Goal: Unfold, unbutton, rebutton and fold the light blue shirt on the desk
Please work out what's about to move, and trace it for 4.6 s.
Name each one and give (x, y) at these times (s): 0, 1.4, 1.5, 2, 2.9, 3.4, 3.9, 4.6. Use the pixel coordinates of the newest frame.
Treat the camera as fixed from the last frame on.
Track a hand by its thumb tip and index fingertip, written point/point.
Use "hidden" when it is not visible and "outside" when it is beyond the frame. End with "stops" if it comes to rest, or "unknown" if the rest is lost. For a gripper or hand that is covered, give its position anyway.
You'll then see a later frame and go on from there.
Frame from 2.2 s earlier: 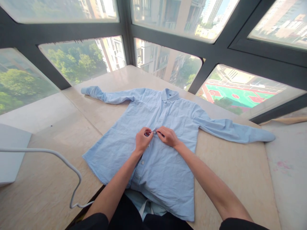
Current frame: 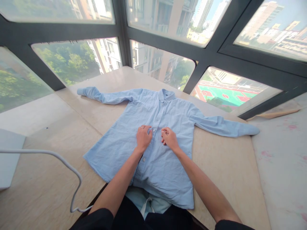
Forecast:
left hand: (150, 130)/(152, 127) (117, 119)/(117, 121) (117, 120)/(116, 121) (120, 117)/(117, 122) (126, 109)/(124, 110) (120, 97)/(116, 95) (118, 94)/(116, 94) (155, 123)/(158, 123)
right hand: (162, 132)/(161, 132) (193, 143)/(190, 139) (194, 144)/(191, 139) (190, 141)/(189, 136) (163, 125)/(154, 121) (162, 124)/(158, 124) stops

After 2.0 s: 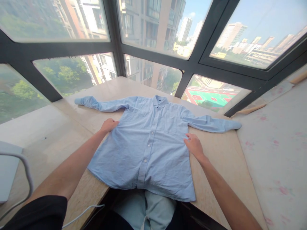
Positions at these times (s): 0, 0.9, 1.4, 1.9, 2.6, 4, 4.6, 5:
left hand: (119, 123)/(116, 127) (123, 115)/(122, 117) (118, 105)/(114, 103) (116, 102)/(114, 102) (152, 125)/(155, 126) (153, 125)/(154, 126) stops
right hand: (185, 139)/(184, 135) (159, 127)/(151, 124) (158, 126)/(155, 127) (158, 126)/(155, 128) (156, 125)/(155, 126) stops

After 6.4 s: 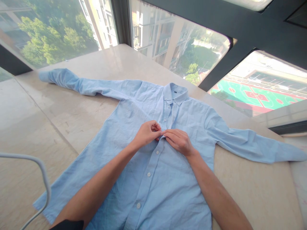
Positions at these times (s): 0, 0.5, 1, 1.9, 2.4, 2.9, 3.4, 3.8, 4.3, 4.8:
left hand: (165, 133)/(160, 131) (163, 139)/(166, 132) (159, 136)/(163, 131) (159, 135)/(161, 134) (160, 136)/(162, 135) (160, 136)/(163, 135) (161, 136)/(162, 136) (161, 134)/(160, 133) stops
right hand: (167, 137)/(162, 136) (167, 136)/(163, 136) (167, 135)/(162, 135) (167, 134)/(162, 130) (169, 133)/(165, 126) (170, 133)/(167, 124) (170, 133)/(166, 125) (173, 129)/(172, 129) (165, 134)/(164, 132) (164, 135)/(162, 134)

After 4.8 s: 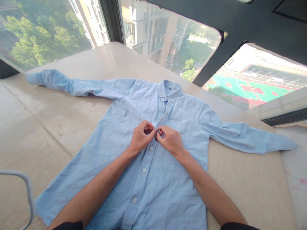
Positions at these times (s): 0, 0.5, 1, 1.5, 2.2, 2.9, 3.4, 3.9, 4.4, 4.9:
light blue shirt: (152, 149) (151, 149) (151, 149) (151, 149) (151, 148) (151, 148) (151, 148) (151, 148) (151, 148) (155, 134)
left hand: (156, 130)/(153, 129) (154, 130)/(153, 130) (154, 131)/(157, 130) (154, 129)/(156, 125) (153, 129)/(153, 121) (131, 137)/(123, 125) (119, 142)/(111, 130) (119, 141)/(112, 133) (146, 119)/(148, 116) (157, 98)/(163, 91)
right hand: (159, 132)/(157, 132) (160, 132)/(158, 132) (159, 132)/(158, 131) (157, 132)/(154, 133) (167, 128)/(163, 125) (181, 139)/(185, 128) (183, 140)/(189, 130) (183, 141)/(188, 130) (173, 129)/(171, 119) (171, 106)/(165, 94)

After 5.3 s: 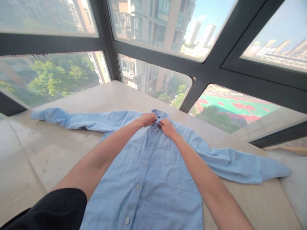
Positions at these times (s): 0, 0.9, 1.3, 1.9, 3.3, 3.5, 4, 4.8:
light blue shirt: (145, 165) (139, 183) (140, 185) stops
left hand: (153, 122)/(155, 124) (145, 140)/(149, 138) (149, 148)/(151, 144) (149, 145)/(151, 147) (149, 144)/(153, 146) (148, 145)/(154, 145) (150, 145)/(151, 142) (151, 144)/(151, 140)
right hand: (160, 125)/(158, 124) (154, 138)/(145, 133) (155, 145)/(151, 146) stops

